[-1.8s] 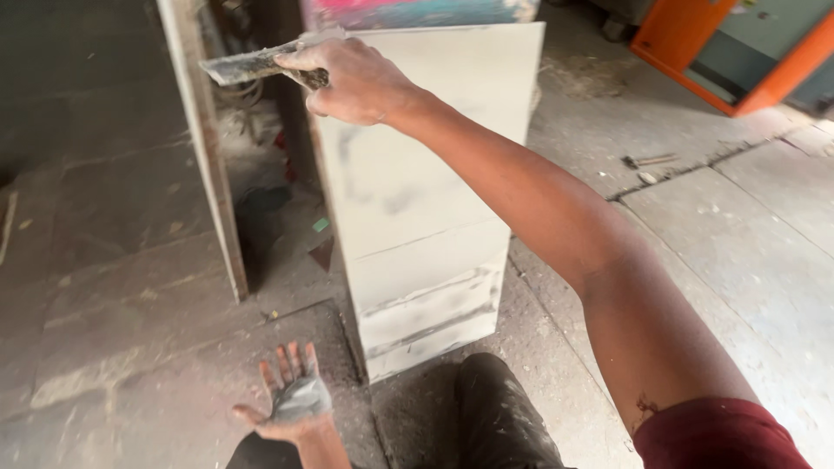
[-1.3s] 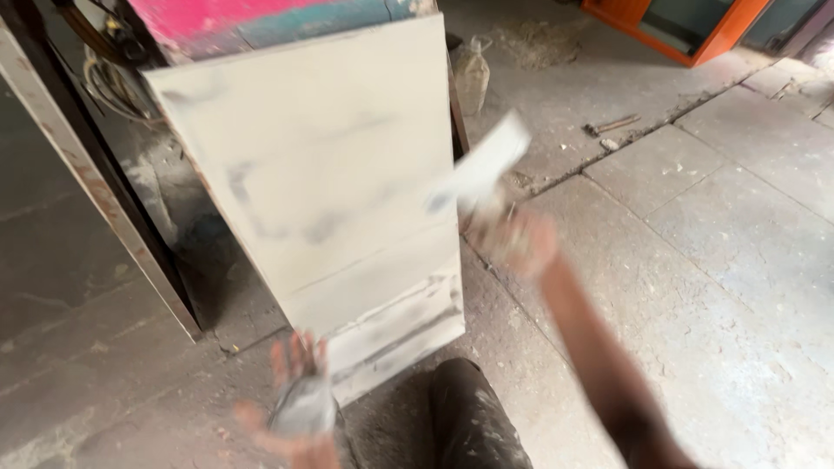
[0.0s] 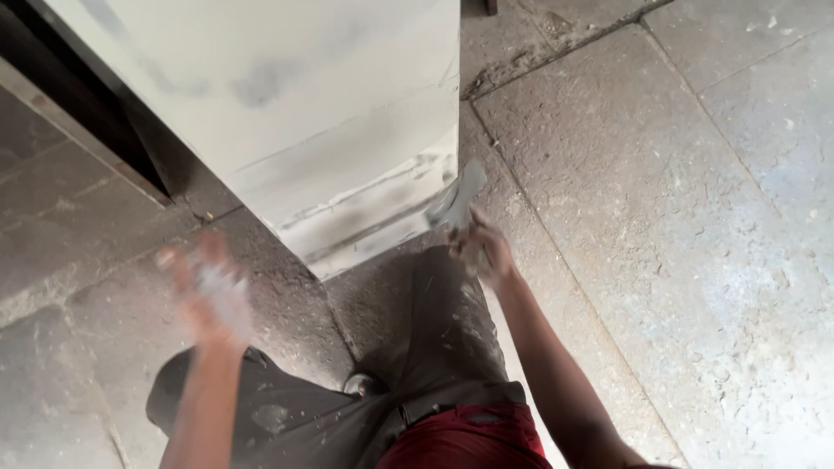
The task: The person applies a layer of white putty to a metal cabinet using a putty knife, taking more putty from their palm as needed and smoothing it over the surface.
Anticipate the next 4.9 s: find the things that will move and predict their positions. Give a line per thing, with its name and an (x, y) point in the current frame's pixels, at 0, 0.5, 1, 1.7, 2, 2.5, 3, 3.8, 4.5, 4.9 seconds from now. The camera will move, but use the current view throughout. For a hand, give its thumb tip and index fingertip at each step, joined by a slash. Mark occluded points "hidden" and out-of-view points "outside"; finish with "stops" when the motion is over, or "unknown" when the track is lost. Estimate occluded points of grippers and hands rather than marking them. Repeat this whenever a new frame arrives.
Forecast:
wide metal putty knife: (461, 202) (438, 165) (220, 238) (251, 327) (278, 228) (323, 140) (495, 207) (339, 318) (340, 328) (429, 258)
right hand: (469, 228)/(458, 209) (407, 193)/(443, 159) (203, 265)/(244, 235) (295, 371)/(261, 325) (342, 255)/(270, 235) (370, 158)/(325, 142) (483, 235)/(467, 193) (372, 404)/(338, 343) (375, 366)/(344, 340) (452, 282)/(425, 278)

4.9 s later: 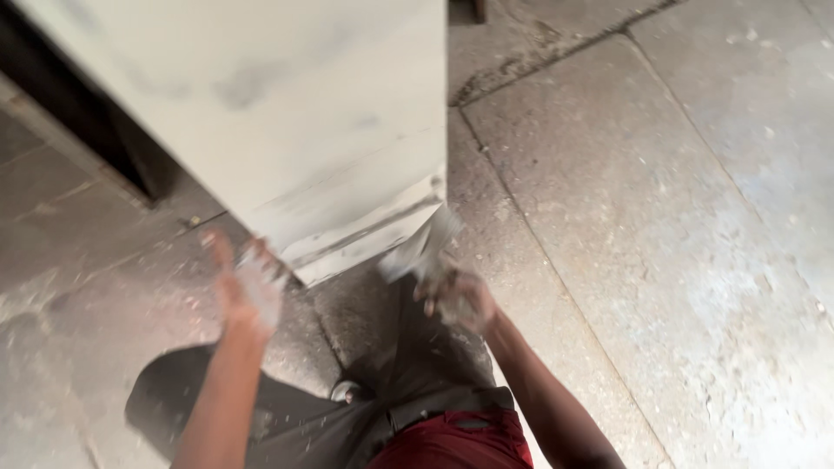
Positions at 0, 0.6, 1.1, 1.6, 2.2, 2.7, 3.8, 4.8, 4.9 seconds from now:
wide metal putty knife: (425, 254) (404, 212) (173, 262) (211, 341) (244, 200) (484, 137) (329, 349) (356, 203) (429, 26)
left hand: (208, 239)/(253, 239) outside/(70, 393) outside (106, 376)/(101, 288) (123, 348)/(174, 286) (114, 376)/(167, 309) (248, 414)/(208, 287) (159, 219)/(222, 229) (96, 240)/(185, 239)
right hand: (447, 279)/(421, 274) (375, 229)/(414, 215) (173, 287)/(191, 247) (247, 396)/(218, 338) (292, 217)/(252, 209) (502, 167)/(472, 145) (356, 426)/(326, 355) (382, 259)/(386, 247) (433, 71)/(422, 85)

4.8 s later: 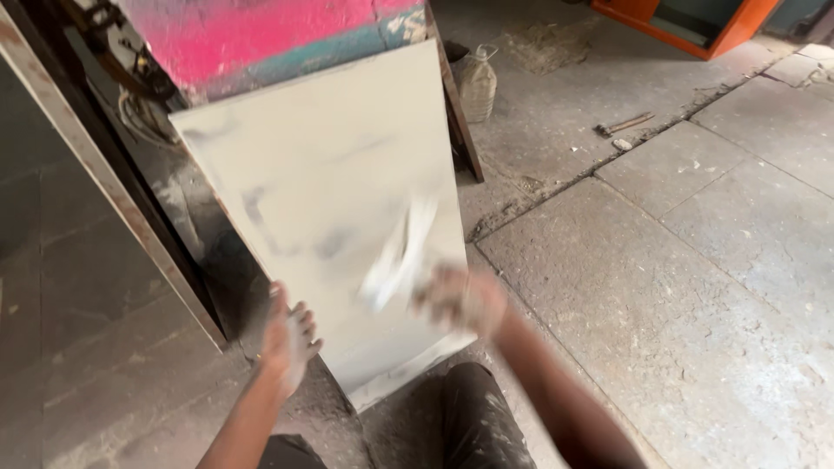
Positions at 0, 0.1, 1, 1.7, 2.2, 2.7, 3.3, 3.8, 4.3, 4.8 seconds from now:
wide metal putty knife: (405, 261) (438, 157) (225, 126) (202, 399) (318, 364) (161, 93) (440, 199) (470, 152) (384, 283) (314, 401)
left hand: (279, 287)/(304, 308) (244, 299)/(280, 315) outside/(158, 427) (91, 442)/(89, 367) outside/(87, 435) outside/(109, 414) (297, 253)/(350, 199) (192, 346)/(259, 274) (241, 289)/(292, 224) (243, 308)/(284, 296)
right hand: (427, 292)/(426, 293) (444, 176)/(438, 188) (134, 147)/(235, 119) (254, 442)/(216, 394) (342, 387)/(342, 382) (249, 108)/(214, 69) (456, 243)/(447, 222) (480, 169)/(472, 135) (443, 301)/(424, 300) (358, 431)/(327, 405)

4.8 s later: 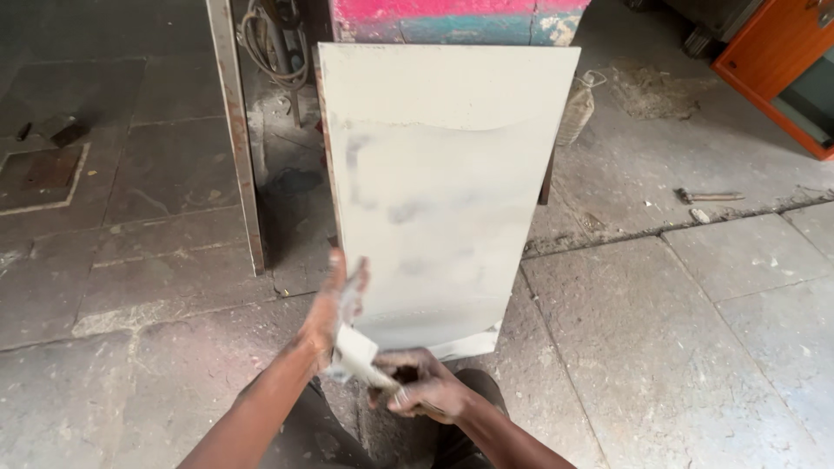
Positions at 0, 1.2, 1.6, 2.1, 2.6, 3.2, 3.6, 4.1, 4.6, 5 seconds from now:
wide metal putty knife: (360, 358) (343, 96) (545, 85) (499, 285) (426, 288) (358, 261) (424, 59) (506, 247) (553, 173) (560, 92)
left hand: (330, 252)/(358, 252) (147, 332)/(193, 261) (197, 315)/(241, 246) (438, 285)/(471, 233) (368, 303)/(343, 217) (116, 374)/(182, 289) (209, 326)/(226, 285) (352, 243)/(414, 202) (247, 292)/(306, 234) (267, 294)/(314, 252)
right hand: (394, 400)/(368, 365) (395, 115)/(348, 109) (584, 114)/(542, 102) (524, 308)/(509, 287) (453, 368)/(423, 315) (396, 284)/(361, 261) (452, 108)/(435, 59) (539, 298)/(522, 285) (583, 211)/(538, 176) (606, 111)/(553, 107)

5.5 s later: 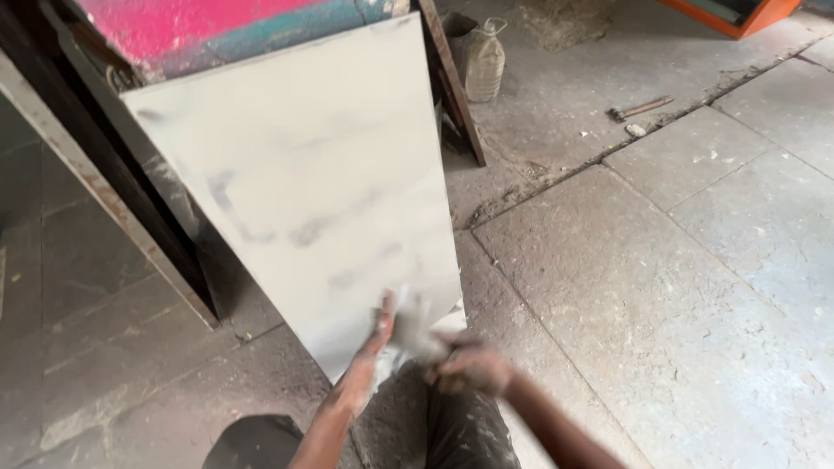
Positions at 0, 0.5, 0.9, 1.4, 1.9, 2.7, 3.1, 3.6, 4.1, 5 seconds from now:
wide metal putty knife: (410, 334) (419, 261) (428, 141) (251, 199) (118, 394) (224, 221) (315, 179) (472, 217) (422, 393) (353, 426)
left hand: (373, 317)/(375, 293) (231, 296)/(262, 296) (100, 416)/(172, 384) outside/(116, 406) (58, 432)/(38, 377) outside/(57, 389) (51, 468)/(88, 366) (235, 351)/(265, 301) (353, 296)/(335, 256) (289, 349)/(332, 338)
right hand: (425, 341)/(399, 356) (441, 298)/(437, 270) (409, 151)/(432, 136) (180, 225)/(260, 201) (183, 461)/(147, 391) (278, 222)/(244, 229) (366, 189)/(323, 185) (495, 243)/(465, 225) (468, 422)/(429, 399) (396, 454)/(368, 421)

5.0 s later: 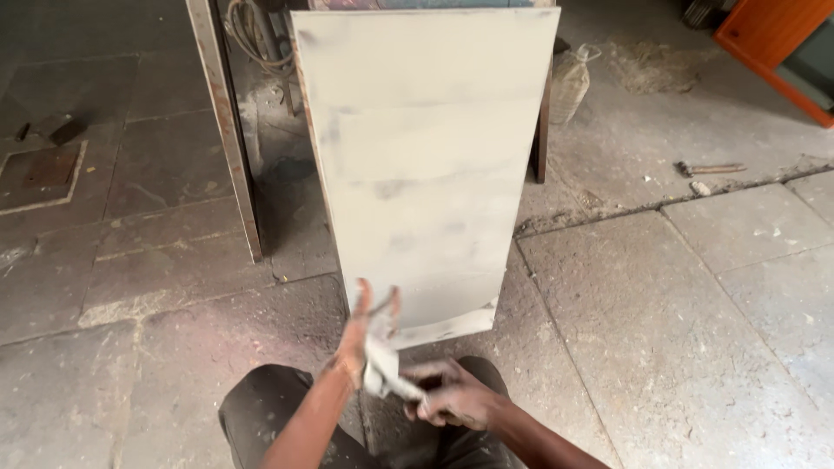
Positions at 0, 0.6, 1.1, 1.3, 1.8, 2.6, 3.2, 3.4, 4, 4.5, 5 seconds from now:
wide metal putty knife: (388, 371) (361, 145) (549, 149) (574, 165) (355, 152) (587, 151) (464, 343) (414, 370) (411, 393) (497, 294) (379, 316)
left hand: (353, 286)/(382, 291) (203, 365)/(234, 320) (231, 334)/(236, 325) (238, 333)/(253, 315) (208, 376)/(235, 331) (222, 359)/(253, 315) (436, 329)/(424, 261) (320, 337)/(350, 269) (391, 288)/(409, 305) (263, 282)/(286, 283) (204, 321)/(236, 297)
right hand: (424, 406)/(401, 372) (408, 164)/(369, 162) (577, 175)/(545, 164) (600, 189)/(564, 177) (396, 165)/(360, 161) (612, 173)/(576, 162) (473, 404)/(449, 355) (429, 419)/(424, 361) (446, 432)/(416, 396) (489, 313)/(501, 293) (345, 327)/(385, 317)

